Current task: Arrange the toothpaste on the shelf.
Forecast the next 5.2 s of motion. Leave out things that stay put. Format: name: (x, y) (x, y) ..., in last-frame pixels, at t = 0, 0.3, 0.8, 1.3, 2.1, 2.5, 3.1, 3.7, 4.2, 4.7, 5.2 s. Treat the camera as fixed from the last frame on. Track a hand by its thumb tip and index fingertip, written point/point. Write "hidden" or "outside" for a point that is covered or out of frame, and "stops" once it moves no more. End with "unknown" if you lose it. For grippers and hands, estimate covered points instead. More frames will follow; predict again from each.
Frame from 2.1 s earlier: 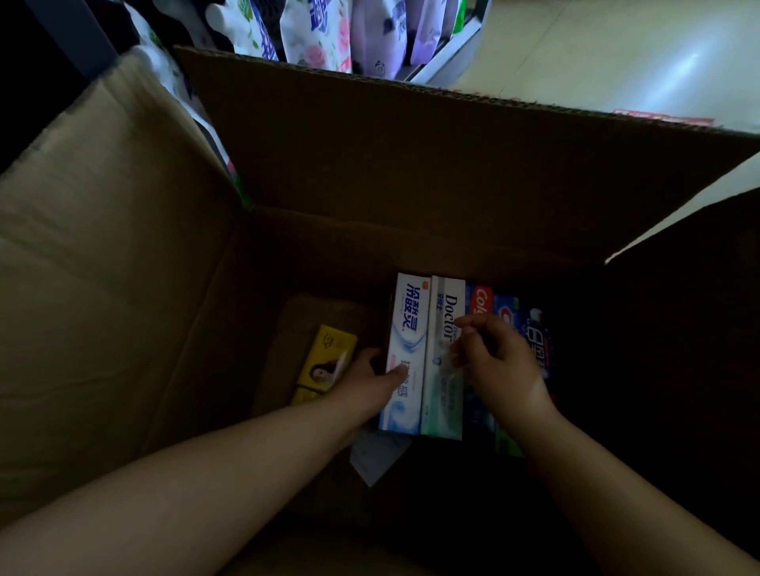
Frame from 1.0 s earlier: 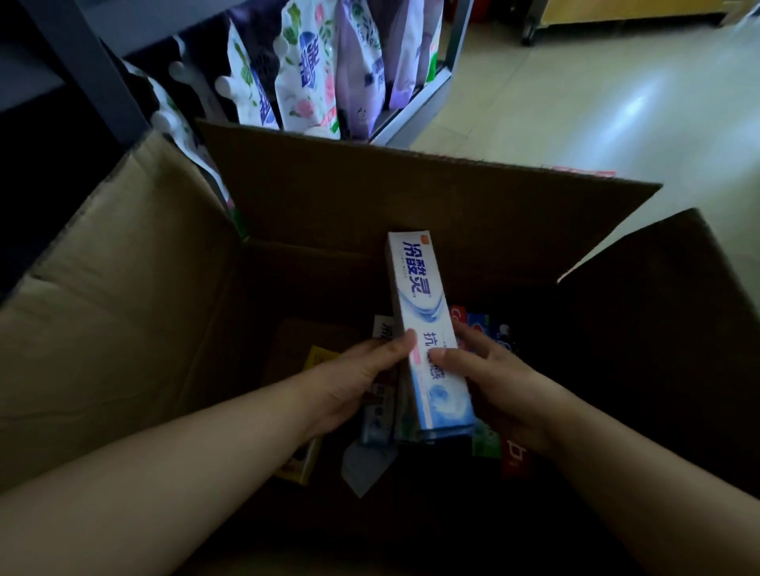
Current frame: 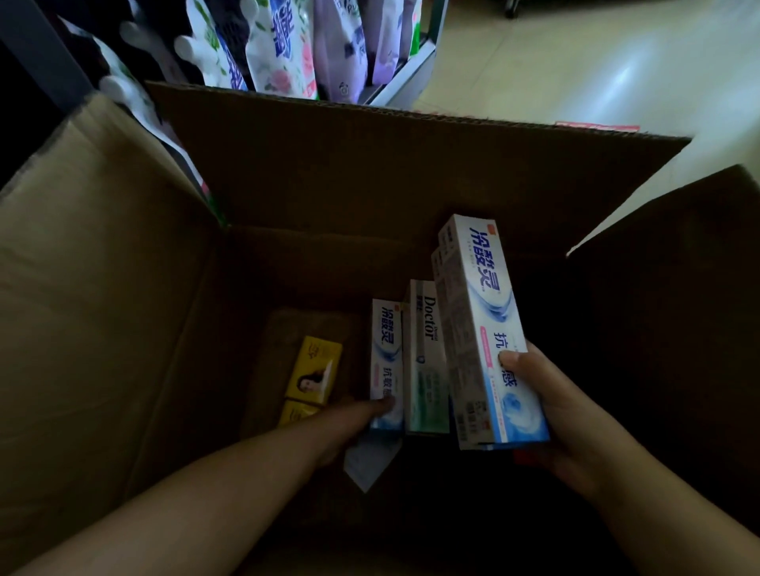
stack of white and blue Lengsuanling toothpaste boxes: (489, 333) (488, 340) (455, 275) hidden hidden hidden hidden hidden hidden hidden hidden
white and blue Lengsuanling toothpaste box: (387, 362) (385, 370) (339, 275) hidden hidden hidden hidden hidden hidden hidden hidden
left hand: (402, 396)/(386, 399) (404, 394)/(382, 393) (391, 349)/(368, 337) unknown
right hand: (497, 360)/(472, 325) (494, 371)/(474, 331) (460, 303)/(434, 261) unknown

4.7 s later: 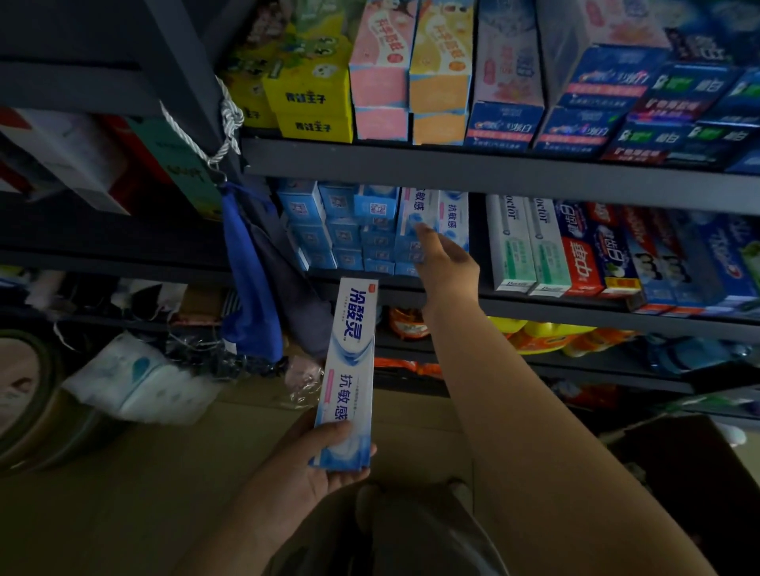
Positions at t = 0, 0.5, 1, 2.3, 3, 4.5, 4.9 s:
stack of white and blue Lengsuanling toothpaste boxes: (451, 220) (452, 215) (450, 259) (450, 259) (450, 259) hidden hidden
white and blue Lengsuanling toothpaste box: (349, 373) (364, 375) (460, 342) (447, 220) (427, 217) stops
left hand: (358, 446)/(360, 410) (378, 449)/(376, 414) (485, 403)/(475, 376) (365, 342)/(373, 336) (496, 358)/(506, 356) (612, 473)/(613, 474) (591, 462)/(594, 463)
right hand: (416, 224)/(424, 235) (428, 216)/(427, 228) (475, 408)/(461, 384) (466, 213)/(467, 216) (651, 388)/(657, 374) (630, 490)/(632, 490) (594, 487)/(608, 491)

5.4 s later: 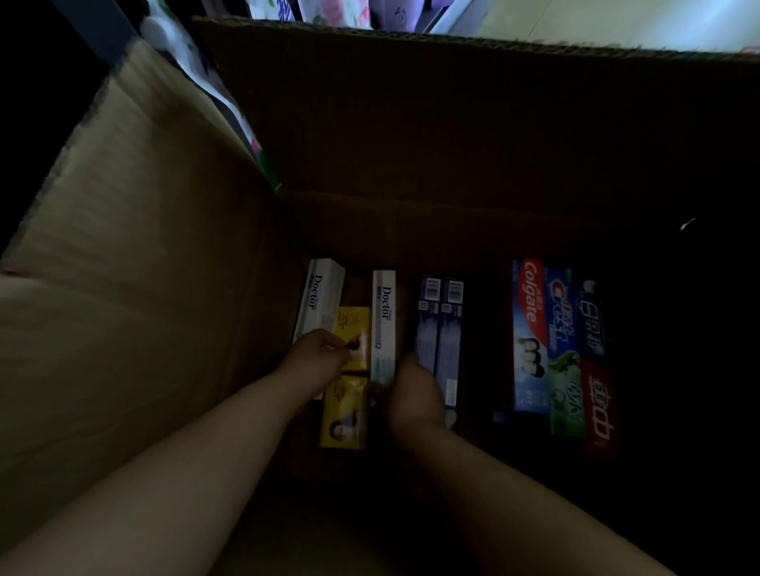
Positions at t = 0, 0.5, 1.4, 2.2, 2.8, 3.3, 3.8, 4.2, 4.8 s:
white and green Doctor toothpaste box: (317, 314) (318, 317) (363, 337) hidden hidden hidden hidden hidden hidden
white and green Doctor toothpaste box: (384, 333) (388, 344) (401, 343) hidden hidden hidden hidden hidden hidden
left hand: (346, 351)/(348, 349) (338, 361)/(302, 331) (377, 379)/(365, 374) unknown
right hand: (379, 377)/(399, 358) (398, 372)/(401, 381) (414, 389)/(407, 389) unknown

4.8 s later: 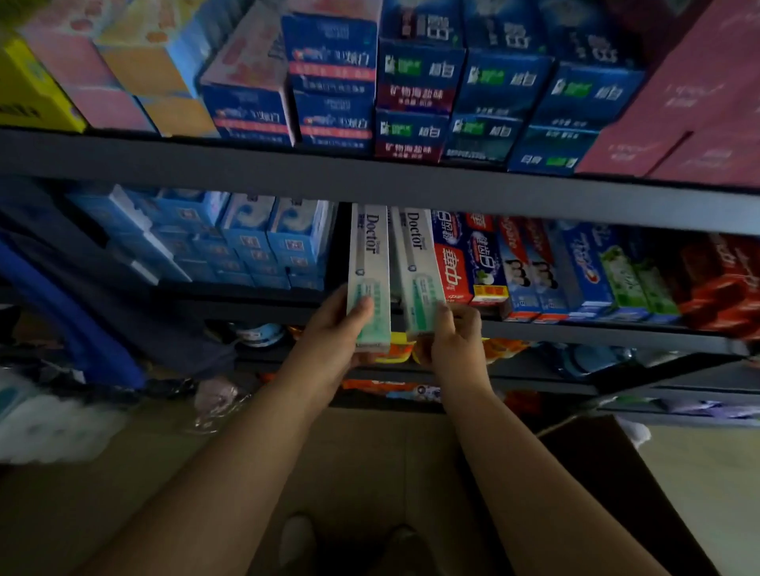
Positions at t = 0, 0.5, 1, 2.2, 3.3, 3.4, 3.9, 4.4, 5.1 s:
white and green Doctor toothpaste box: (369, 273) (384, 250) (390, 240) (388, 236) (374, 259) stops
white and green Doctor toothpaste box: (418, 270) (421, 252) (426, 242) stops
left hand: (371, 299)/(380, 287) (400, 292)/(375, 247) (383, 298)/(374, 239) (376, 293)/(364, 233) (371, 293)/(366, 260) (376, 307)/(378, 288) (571, 518)/(593, 516) (573, 520)/(579, 518) (540, 493)/(543, 492)
right hand: (438, 303)/(438, 306) (424, 292)/(435, 291) (429, 292)/(443, 269) (419, 302)/(439, 259) (419, 302)/(447, 265) (444, 315)/(464, 292) outside (592, 565)/(604, 566) (531, 505)/(563, 524)

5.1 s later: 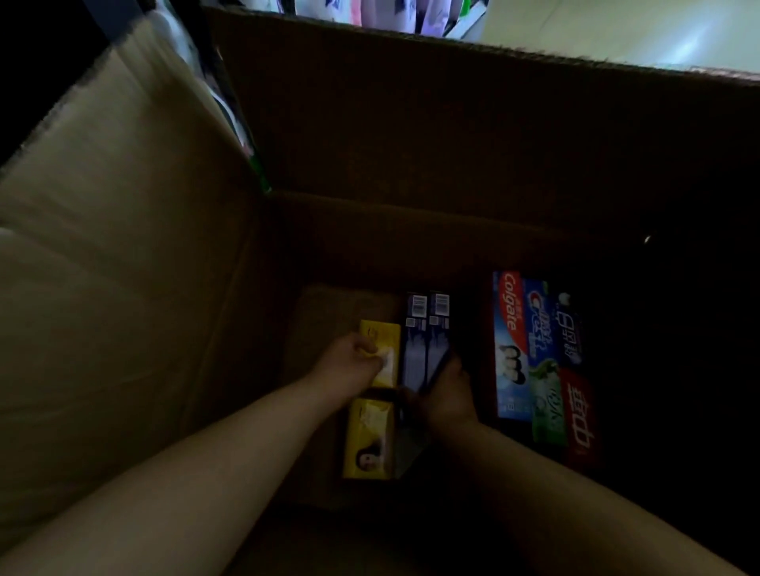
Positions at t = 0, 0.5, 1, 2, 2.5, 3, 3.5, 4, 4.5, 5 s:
red and blue Zhonghua toothpaste box: (414, 354) (402, 358) (369, 346) hidden hidden hidden hidden hidden hidden hidden
red and blue Zhonghua toothpaste box: (438, 350) (436, 355) (410, 344) hidden hidden hidden hidden hidden hidden hidden
left hand: (380, 360)/(381, 352) (385, 361)/(375, 361) (396, 329)/(402, 324) unknown
right hand: (395, 388)/(452, 347) (398, 379)/(414, 378) (383, 417)/(413, 345) unknown

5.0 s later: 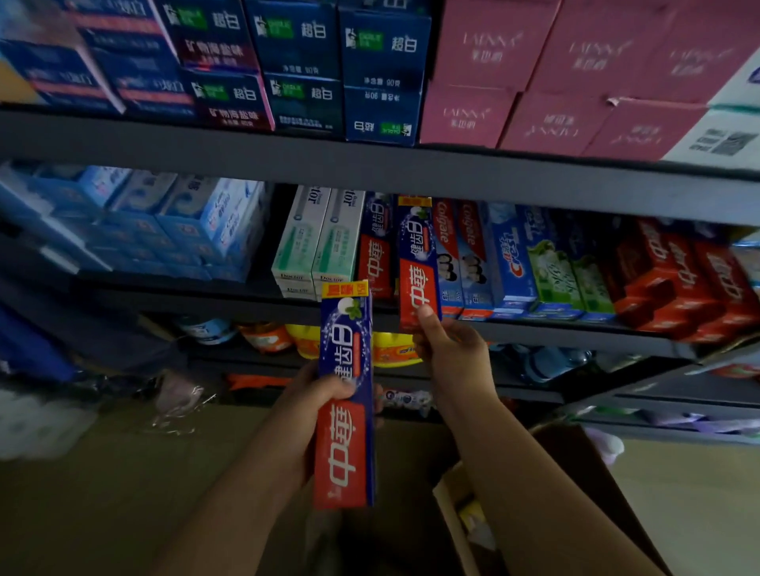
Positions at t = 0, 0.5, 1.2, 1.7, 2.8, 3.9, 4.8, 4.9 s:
red and blue Zhonghua toothpaste box: (344, 394) (352, 372) (382, 327) (375, 256) (378, 239) (378, 239) hidden hidden
red and blue Zhonghua toothpaste box: (417, 264) (415, 236) (415, 241) (415, 241) (415, 241) (415, 241) hidden hidden
left hand: (365, 393)/(364, 363) (365, 369)/(364, 349) (395, 322)/(388, 306) (346, 321)/(358, 317) (351, 324)/(355, 308) (414, 374)/(421, 370) (554, 550)/(562, 552) (552, 546)/(559, 549)
right hand: (419, 305)/(420, 323) (416, 275)/(406, 295) (386, 399)/(382, 398) (377, 298)/(370, 313) (418, 298)/(433, 279) (496, 391)/(505, 376) outside outside

